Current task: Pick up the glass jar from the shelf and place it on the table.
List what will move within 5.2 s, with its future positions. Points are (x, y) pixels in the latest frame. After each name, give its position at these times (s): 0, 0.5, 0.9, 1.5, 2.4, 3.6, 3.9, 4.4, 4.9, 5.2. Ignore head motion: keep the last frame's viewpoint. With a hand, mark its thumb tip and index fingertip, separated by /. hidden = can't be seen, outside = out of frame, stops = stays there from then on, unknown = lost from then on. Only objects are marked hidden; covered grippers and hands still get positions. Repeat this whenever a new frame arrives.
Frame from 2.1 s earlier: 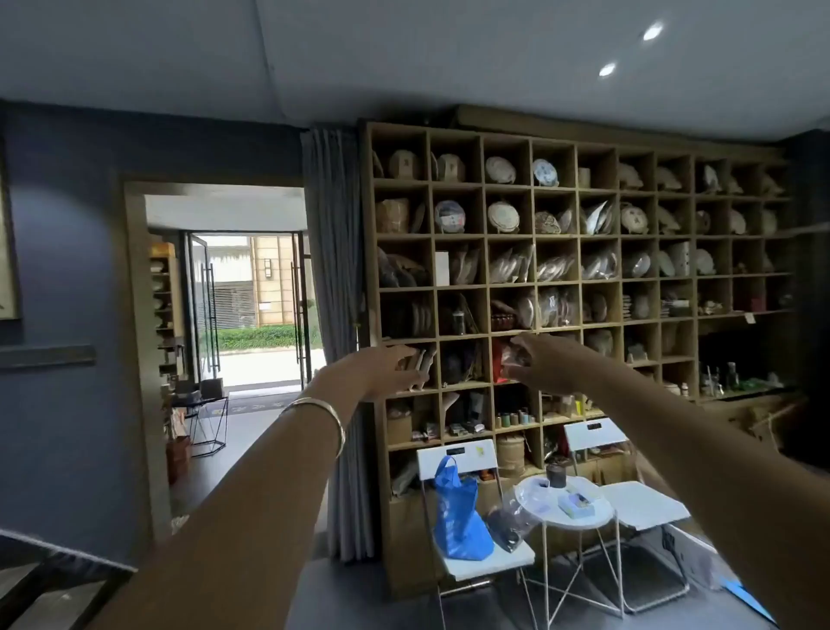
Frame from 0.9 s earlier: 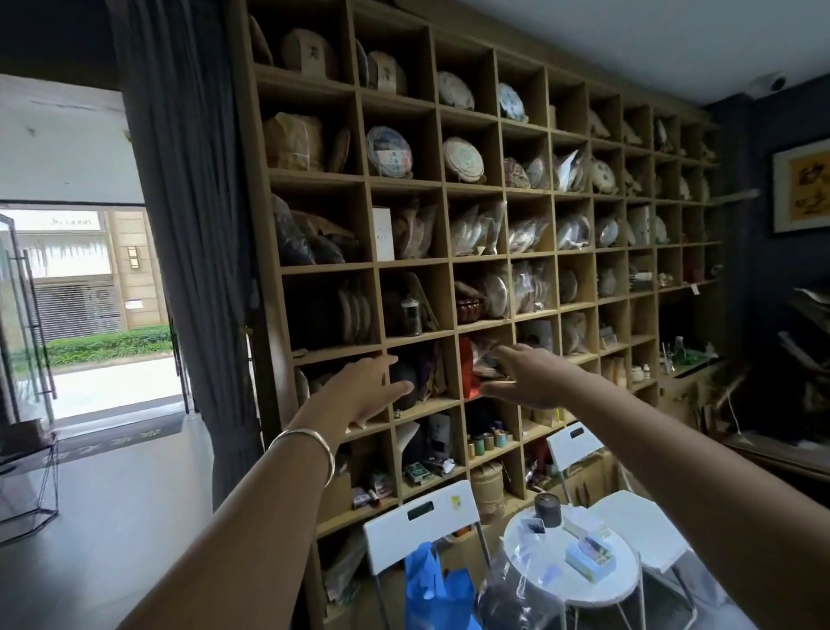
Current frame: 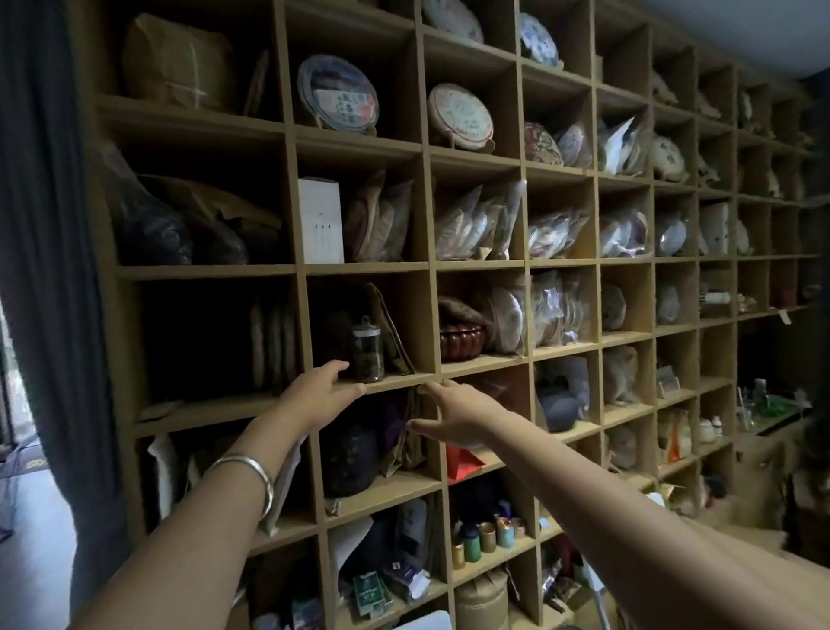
clear glass jar: (368, 356) (368, 356) (368, 356) (370, 354) (418, 368) hidden hidden hidden hidden hidden
glass lid with knob: (367, 329) (367, 329) (367, 329) (368, 327) (417, 333) hidden hidden hidden hidden hidden
small bunch of dried tea leaves (hay): (370, 368) (370, 368) (370, 368) (373, 364) (422, 377) hidden hidden hidden hidden hidden
left hand: (364, 385)/(347, 360) (368, 355)/(344, 343) (366, 346)/(342, 335) (375, 349)/(356, 343) (426, 361)/(418, 343) unknown
right hand: (406, 424)/(419, 382) (379, 377)/(392, 357) (364, 364)/(381, 346) (361, 368)/(372, 354) (407, 385)/(429, 364) unknown

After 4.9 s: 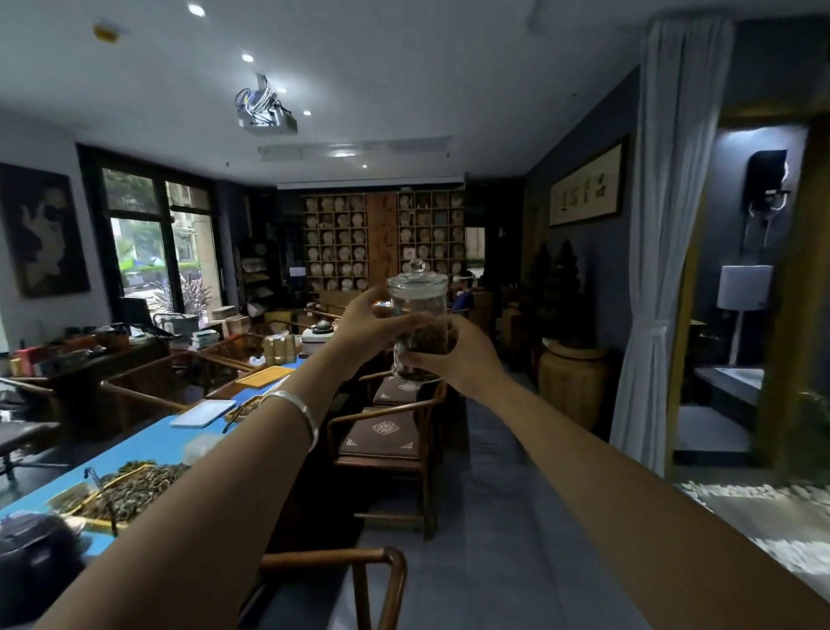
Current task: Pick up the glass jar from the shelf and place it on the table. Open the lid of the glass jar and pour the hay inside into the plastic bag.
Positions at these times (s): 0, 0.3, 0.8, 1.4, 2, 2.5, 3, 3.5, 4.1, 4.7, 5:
clear glass jar: (419, 331) (435, 314) (448, 298) (387, 282) (323, 288) (288, 305) (244, 327) (226, 370) (238, 418) stops
glass lid with knob: (419, 279) (437, 275) (448, 272) (386, 262) (317, 272) (277, 291) (233, 317) (220, 363) (233, 411) (237, 409) (237, 397)
small bunch of dried tea leaves (hay): (423, 342) (437, 322) (449, 303) (389, 285) (324, 293) (290, 309) (247, 333) (228, 374) hidden hidden hidden
left hand: (430, 319)/(411, 294) (447, 305)/(430, 287) (449, 291)/(440, 283) (391, 277)/(380, 272) (326, 283)/(314, 280) (285, 302)/(270, 297) (245, 326)/(229, 323) (232, 371)/(213, 371) (246, 419)/(228, 418) stops
right hand: (399, 358)/(422, 325) (420, 332)/(436, 310) (441, 308)/(447, 294) (384, 291)/(386, 280) (320, 298)/(316, 289) (289, 314)/(281, 307) (244, 339)/(237, 332) (229, 383)/(219, 375) (244, 430)/(233, 419) (250, 406)/(238, 406) (240, 409)/(225, 404)

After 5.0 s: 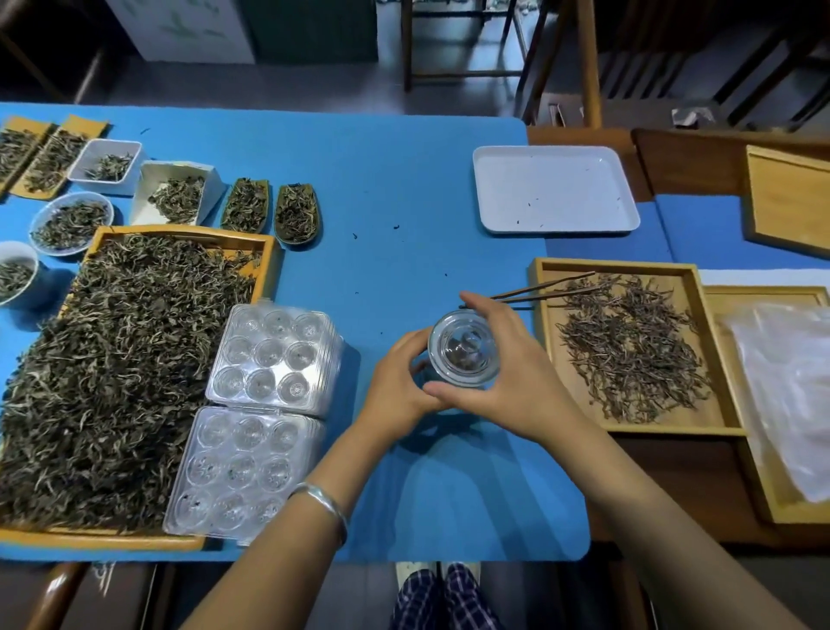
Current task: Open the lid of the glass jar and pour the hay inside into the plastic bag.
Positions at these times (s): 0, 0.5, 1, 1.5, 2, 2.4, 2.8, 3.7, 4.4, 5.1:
clear glass jar: (462, 360) (459, 359) (460, 361) (462, 362) (466, 360) (465, 362) (464, 362) (451, 344) stops
glass lid with knob: (464, 347) (462, 344) (466, 347) (467, 350) (514, 297) (458, 282) (417, 303) hidden hidden hidden
left hand: (465, 386)/(459, 329) (461, 392)/(461, 328) (456, 392)/(459, 329) (462, 388)/(463, 330) (477, 399)/(458, 331) (477, 398)/(459, 329) (482, 395)/(457, 327) (545, 305)/(550, 245) (797, 346)/(806, 320) (782, 364)/(779, 355)
right hand: (427, 387)/(458, 296) (433, 370)/(466, 308) (433, 366)/(460, 309) (436, 364)/(461, 307) (531, 261)/(497, 277) (469, 244)/(454, 268) (411, 265)/(440, 287) (582, 267)/(579, 266) outside outside

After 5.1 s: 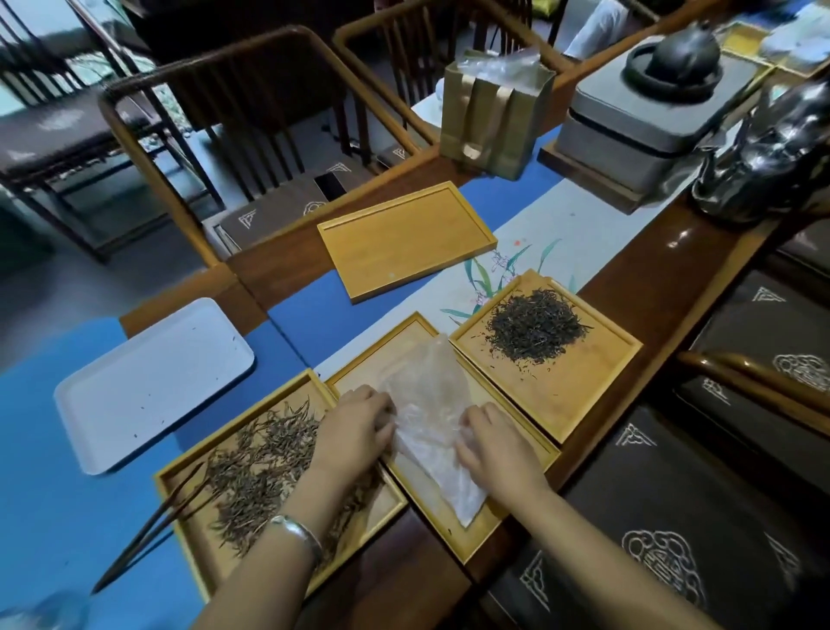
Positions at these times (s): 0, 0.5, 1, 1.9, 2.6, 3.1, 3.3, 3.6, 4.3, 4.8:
translucent plastic bag: (431, 418) (297, 495) outside outside outside outside outside outside outside outside
left hand: (395, 418)/(392, 410) (225, 525)/(226, 509) outside outside outside outside outside outside outside outside
right hand: (456, 434)/(462, 420) (315, 524)/(331, 514) outside outside outside outside outside outside outside outside

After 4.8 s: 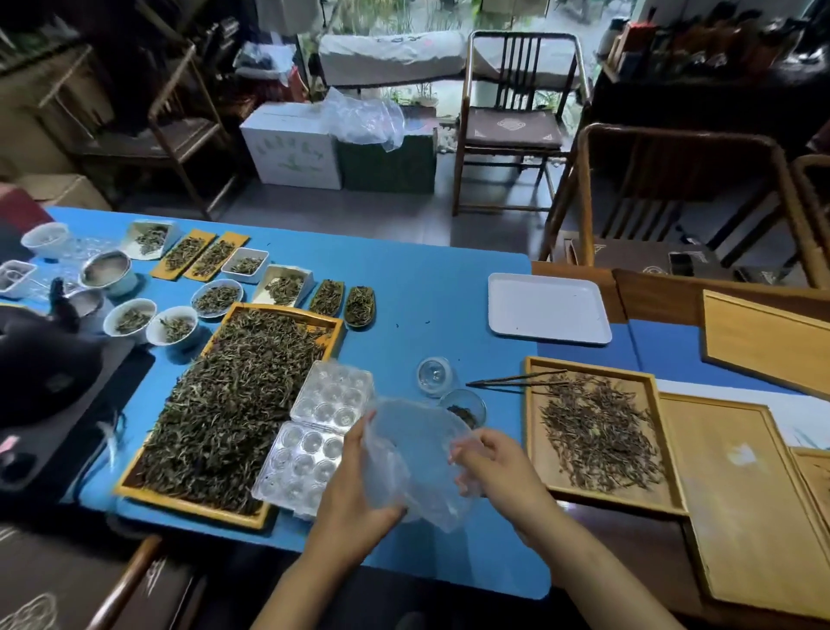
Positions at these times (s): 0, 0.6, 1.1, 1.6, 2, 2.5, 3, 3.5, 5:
clear glass jar: (463, 409) (464, 419) (515, 398) (501, 415) (496, 435) (487, 430) (497, 418) (499, 428) (526, 478)
translucent plastic bag: (415, 461) (403, 457) (410, 451) (443, 443) (445, 463) (443, 462) (449, 451) (453, 454) (491, 497)
small bunch of dried tea leaves (hay): (462, 416) (461, 420) (512, 394) (518, 425) (505, 430) (490, 437) (508, 423) (504, 436) (521, 483)
left hand: (423, 499)/(379, 407) (407, 493)/(352, 415) (413, 485)/(367, 418) (443, 473)/(412, 401) (445, 496)/(418, 426) (448, 486)/(420, 419) (450, 472)/(423, 401) (445, 465)/(429, 391) (480, 509)/(475, 441)
right hand: (455, 448)/(453, 453) (445, 447)/(478, 393) (488, 419)/(509, 368) (483, 465)/(486, 376) (492, 470)/(471, 394) (490, 470)/(477, 394) (494, 456)/(463, 377) (494, 466)/(465, 394) (516, 513)/(506, 454)

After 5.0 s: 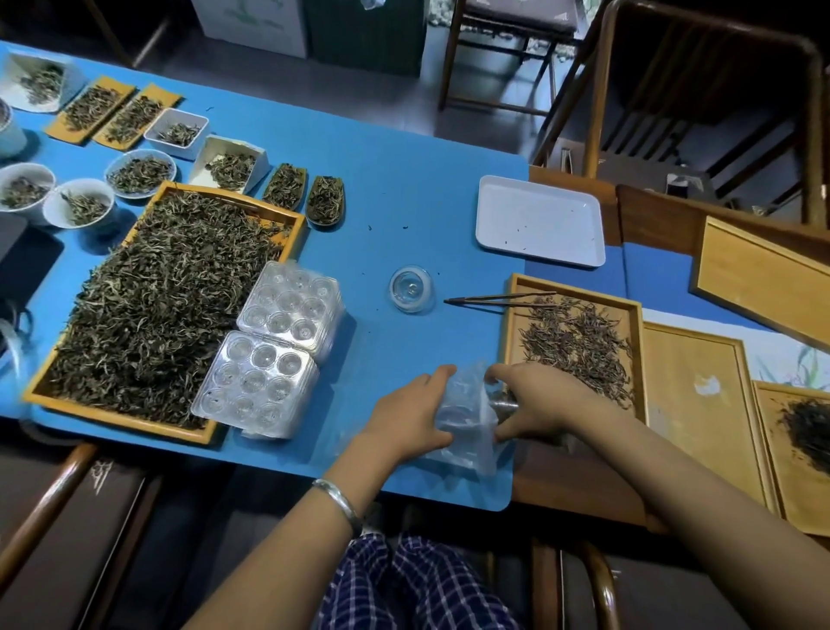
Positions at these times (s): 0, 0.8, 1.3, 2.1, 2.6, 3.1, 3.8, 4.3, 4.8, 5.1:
clear glass jar: (503, 403) (503, 401) (497, 403) (502, 400) (502, 399) (521, 400) (512, 331) (473, 337) stops
translucent plastic bag: (464, 420) (467, 418) (463, 418) (461, 414) (461, 414) (456, 409) (426, 394) stops
small bunch of dried tea leaves (hay): (498, 407) (469, 420) (459, 423) (456, 421) (458, 421) (468, 419) (445, 397) stops
left hand: (452, 431)/(452, 362) (451, 429)/(452, 359) (448, 429)/(451, 360) (444, 426)/(442, 358) (444, 427)/(442, 359) (433, 411)/(448, 366) (393, 404)/(407, 367) (390, 404)/(404, 366) (394, 407)/(408, 368) (394, 410)/(408, 371)
right hand: (491, 438)/(485, 377) (500, 439)/(492, 370) (507, 440)/(493, 379) (499, 435)/(487, 367) (494, 429)/(484, 360) (506, 433)/(520, 363) (494, 346)/(535, 299) (457, 356)/(494, 313) (485, 424)/(470, 427) (457, 405)/(455, 413)

